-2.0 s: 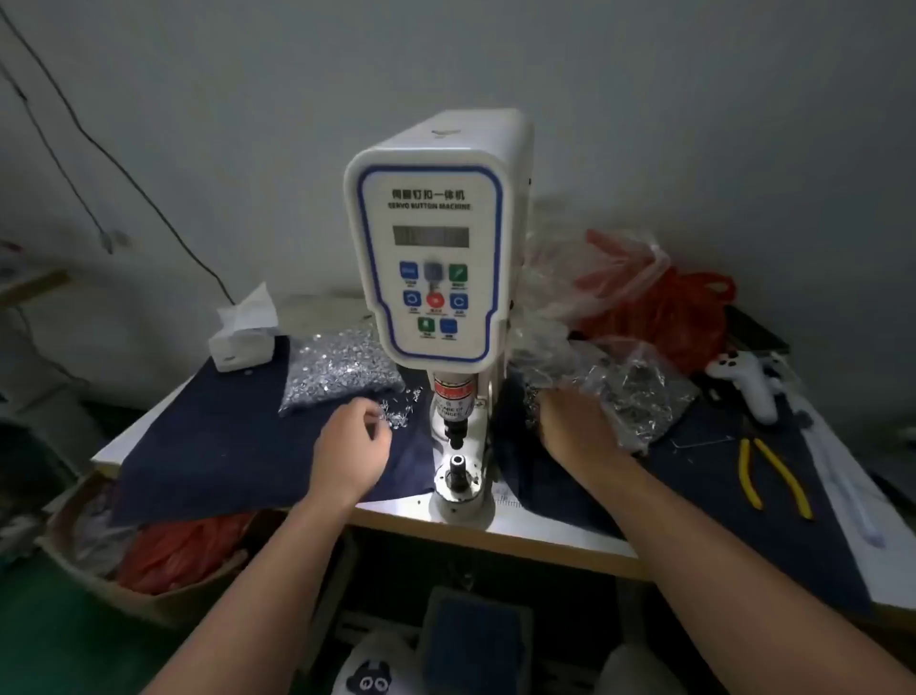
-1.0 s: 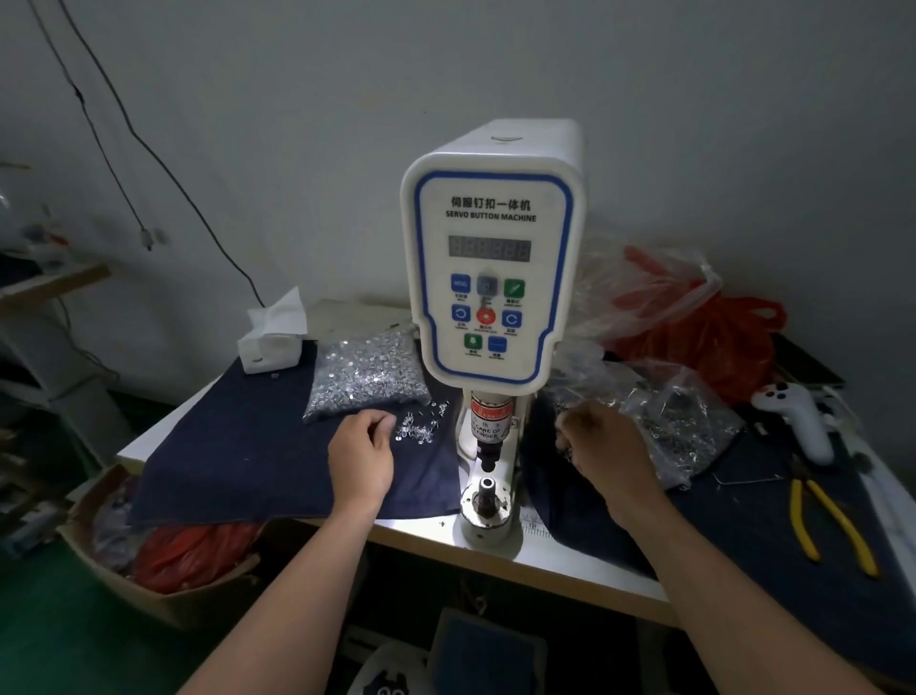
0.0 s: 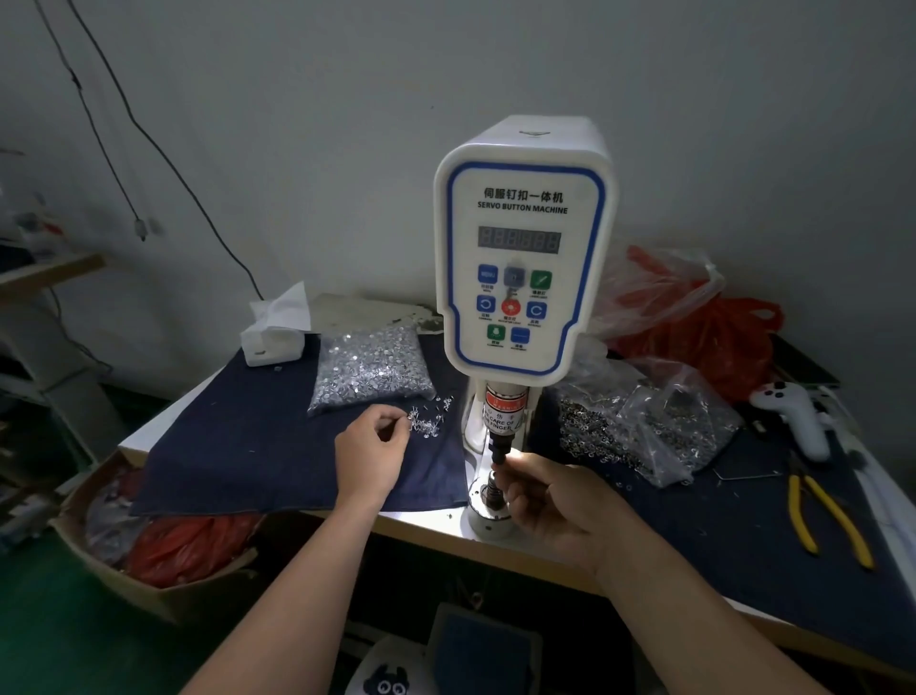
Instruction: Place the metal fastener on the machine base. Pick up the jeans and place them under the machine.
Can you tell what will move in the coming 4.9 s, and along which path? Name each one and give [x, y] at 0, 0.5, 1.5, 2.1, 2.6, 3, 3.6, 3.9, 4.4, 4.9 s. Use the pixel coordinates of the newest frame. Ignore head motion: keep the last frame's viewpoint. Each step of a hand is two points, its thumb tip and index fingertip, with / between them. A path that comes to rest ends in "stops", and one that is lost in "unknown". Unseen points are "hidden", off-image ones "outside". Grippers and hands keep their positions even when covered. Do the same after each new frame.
light blue denim jeans: hidden hidden hidden hidden outside outside outside outside [472, 660] [426, 621]
small silver rivet tack: hidden [454, 439] [497, 472] stops
left hand: [404, 419]/[407, 420] [448, 447]/[454, 438] [491, 473]/[496, 468] [464, 453]/[477, 461] unknown
right hand: [498, 462]/[492, 472] [558, 434]/[540, 449] [581, 443]/[563, 459] [580, 445]/[565, 467] unknown

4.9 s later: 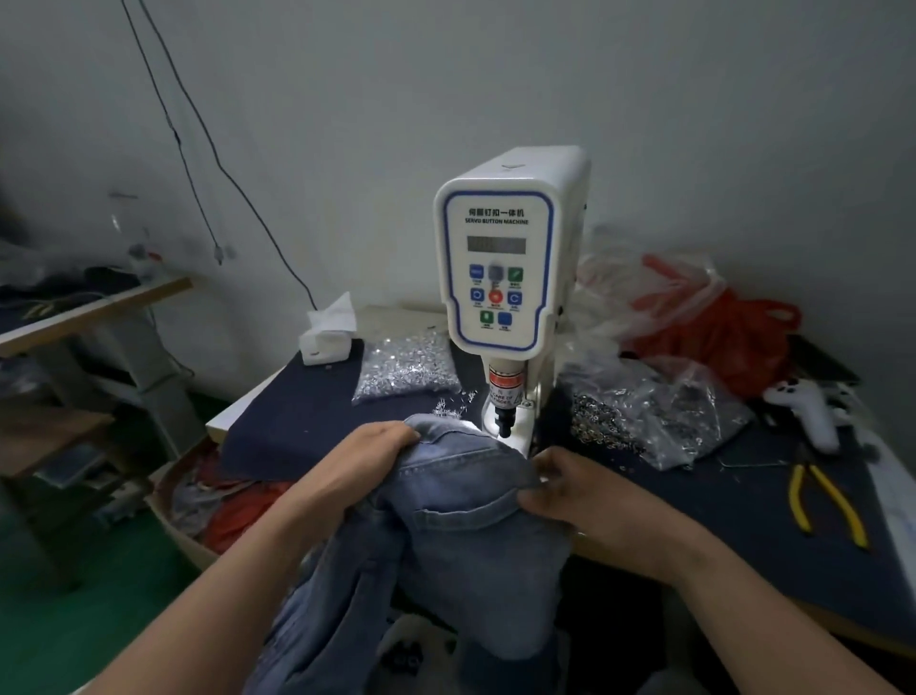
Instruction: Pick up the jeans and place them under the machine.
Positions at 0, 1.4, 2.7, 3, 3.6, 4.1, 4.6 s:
light blue denim jeans: [437, 552] [413, 545] [409, 551] [413, 552] [415, 552] [415, 553] [414, 541]
small metal rivet cap: hidden hidden [539, 433] [520, 430] [512, 431] hidden hidden
left hand: [418, 427]/[425, 452] [441, 415]/[428, 416] [437, 416]/[435, 414] [445, 414]/[443, 416] [434, 414]/[433, 419] [434, 413]/[437, 408] [437, 416]/[440, 426]
right hand: [516, 489]/[518, 483] [591, 448]/[593, 439] [537, 433]/[546, 449] [517, 435]/[516, 448] [505, 437]/[509, 443] [588, 415]/[591, 447] [518, 451]/[531, 477]

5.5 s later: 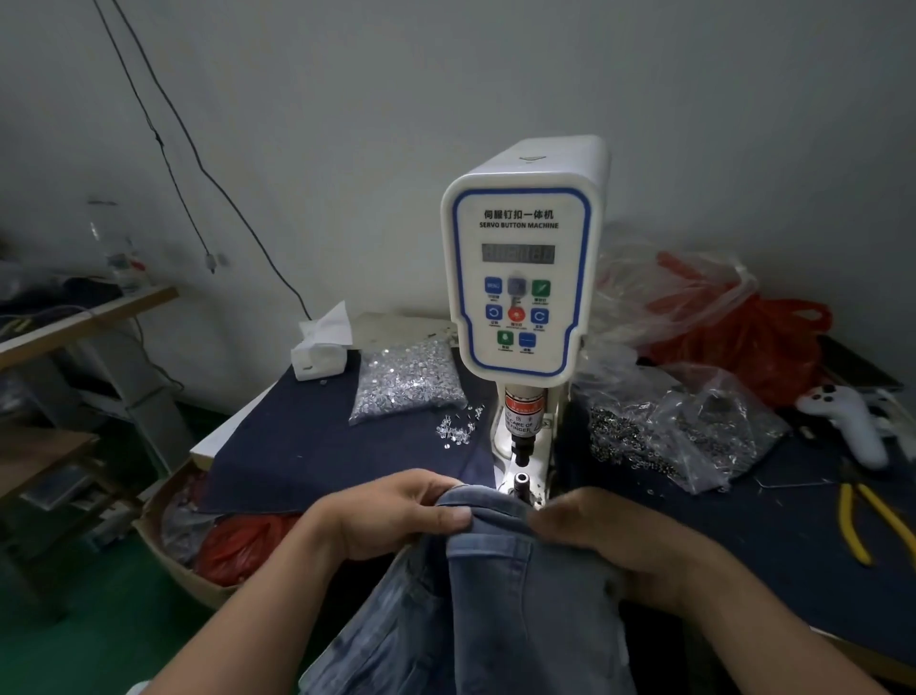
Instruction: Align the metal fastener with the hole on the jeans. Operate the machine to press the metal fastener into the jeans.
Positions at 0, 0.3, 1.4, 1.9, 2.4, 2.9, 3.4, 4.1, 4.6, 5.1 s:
light blue denim jeans: [494, 602] [512, 581] [520, 576] [521, 578] [520, 575] [520, 576] [534, 595] [452, 577] stops
small metal rivet cap: hidden hidden hidden hidden hidden [524, 475] [556, 532] hidden hidden hidden
left hand: [478, 522]/[497, 523] [503, 478]/[514, 502] [486, 466]/[489, 482] [487, 467]/[484, 482] [485, 468]/[484, 485] [488, 468]/[486, 486] [510, 505]/[517, 544] [443, 437]/[434, 451] [442, 436]/[448, 442] [463, 448]/[471, 441]
right hand: [515, 531]/[513, 553] [556, 515]/[529, 506] [543, 495]/[550, 507] [547, 494]/[548, 507] [546, 493]/[555, 506] [545, 490]/[550, 505] [551, 476]/[535, 504] [634, 447]/[633, 455] [651, 449]/[642, 457] [652, 449]/[646, 462]

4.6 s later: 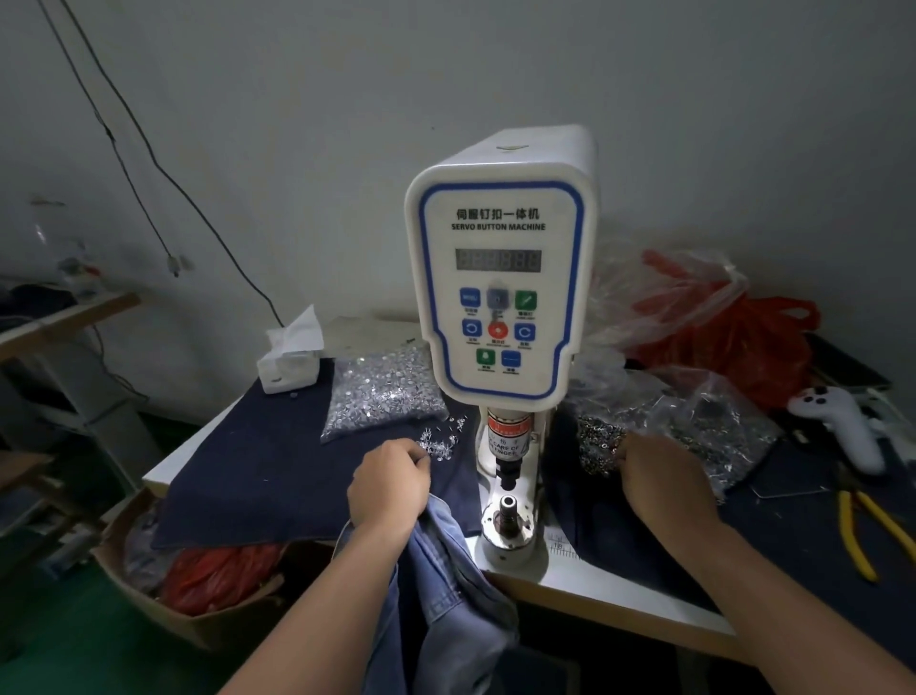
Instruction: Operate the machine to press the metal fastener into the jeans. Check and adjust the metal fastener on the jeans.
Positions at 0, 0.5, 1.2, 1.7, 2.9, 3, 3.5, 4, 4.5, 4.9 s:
light blue denim jeans: [432, 609] [439, 612] [463, 639] [462, 640] [475, 648] [475, 649] [489, 653] [530, 647] [526, 613] [528, 601]
small metal rivet cap: hidden hidden [536, 474] [513, 482] hidden hidden hidden hidden hidden hidden
small silver rivet tack: hidden [446, 466] [484, 494] [486, 496] [512, 500] [510, 503] [509, 505] [509, 505] hidden hidden
left hand: [420, 453]/[427, 460] [443, 467]/[451, 461] [479, 498]/[482, 496] [480, 497]/[485, 497] [507, 499]/[510, 500] [503, 493]/[505, 490] [515, 545]/[509, 535] [481, 519]/[494, 529] [470, 474]/[490, 497] [474, 466]/[488, 486]
right hand: [643, 461]/[633, 469] [643, 461]/[638, 476] [531, 480]/[544, 493] [505, 486]/[504, 498] [595, 467]/[577, 487] [595, 466]/[576, 488] [531, 535]/[522, 558] [555, 605]/[557, 607] [564, 550]/[571, 554] [561, 494]/[563, 527]

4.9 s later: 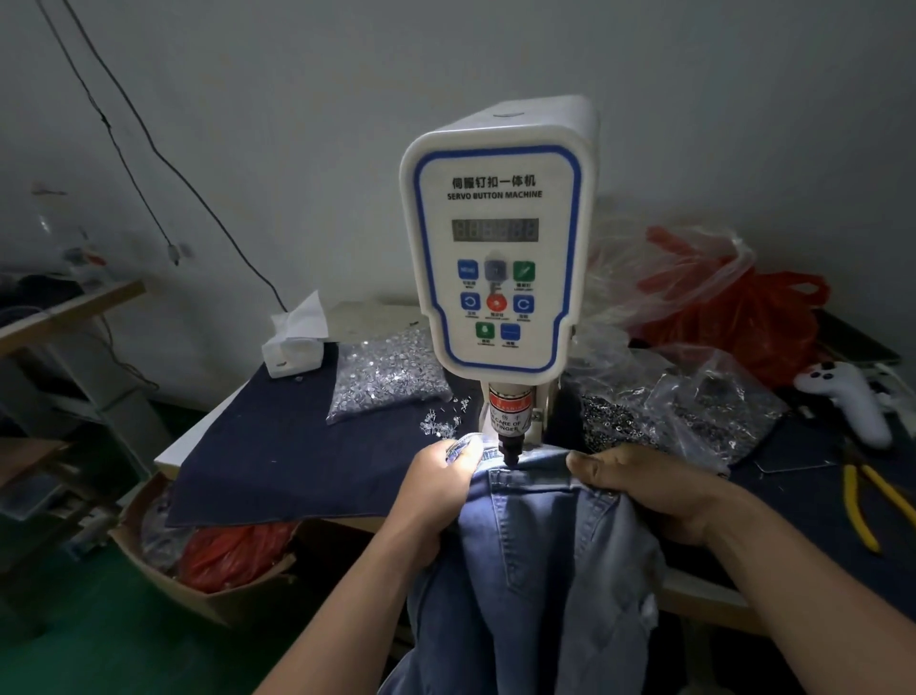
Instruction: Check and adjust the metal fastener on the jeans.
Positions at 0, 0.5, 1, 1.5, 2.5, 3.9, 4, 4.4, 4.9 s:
light blue denim jeans: [532, 573] [542, 583] [548, 583] [543, 583] [546, 582] [528, 588] [519, 596] [532, 615] [573, 627]
left hand: [478, 444]/[492, 463] [487, 452]/[467, 480] [489, 446]/[473, 469] [487, 448]/[474, 470] [490, 456]/[480, 472] [477, 459]/[497, 458] [486, 497]/[500, 471] [498, 564]/[510, 501] [469, 576]/[480, 579]
right hand: [564, 469]/[566, 502] [571, 481]/[587, 506] [569, 487]/[589, 504] [568, 485]/[588, 504] [567, 488]/[582, 506] [545, 491]/[557, 518] [547, 492]/[548, 523] [581, 557]/[558, 537] [601, 489]/[588, 504]

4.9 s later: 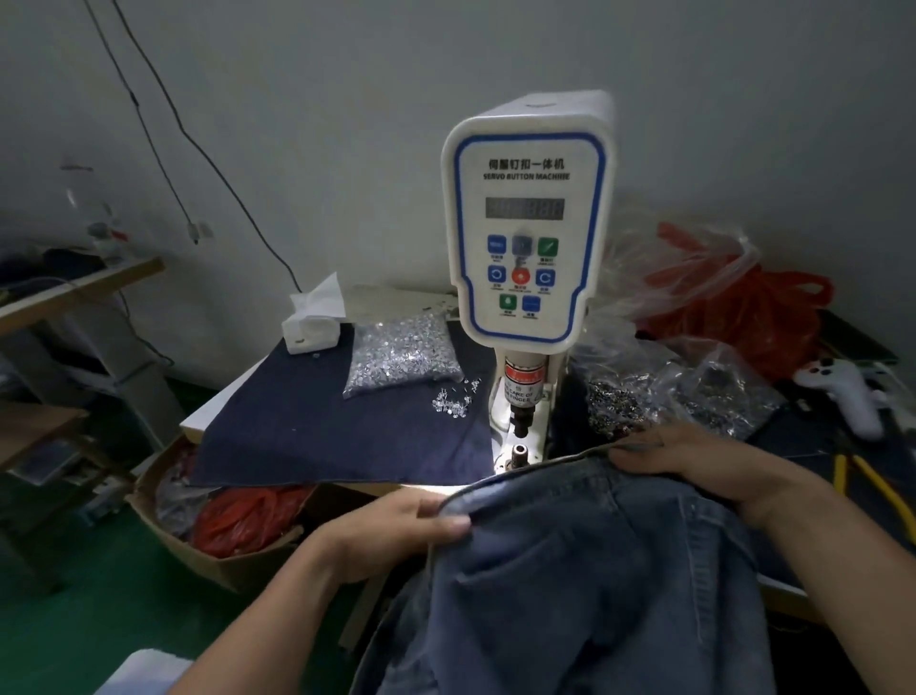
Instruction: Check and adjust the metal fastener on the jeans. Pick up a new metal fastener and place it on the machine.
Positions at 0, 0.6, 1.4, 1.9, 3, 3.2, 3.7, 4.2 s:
light blue denim jeans: [572, 580] [524, 556] [486, 544] [481, 548] [479, 551] [474, 558] [483, 570] [499, 570]
small metal rivet cap: hidden hidden hidden hidden [560, 426] [534, 436] [524, 431] hidden
small silver rivet tack: hidden hidden hidden hidden [459, 411] [459, 416] [486, 434] [518, 439]
left hand: [478, 533]/[487, 538] [457, 417]/[481, 470] [453, 403]/[456, 395] [449, 401]/[453, 400] [455, 412]/[458, 412] [456, 417]/[461, 416] [480, 432]/[484, 440] [514, 437]/[515, 448]
right hand: [604, 457]/[591, 473] [612, 393]/[611, 412] [634, 425]/[637, 423] [646, 415]/[647, 419] [561, 428]/[559, 442] [527, 446]/[530, 448] [522, 439]/[525, 447] [615, 426]/[593, 429]

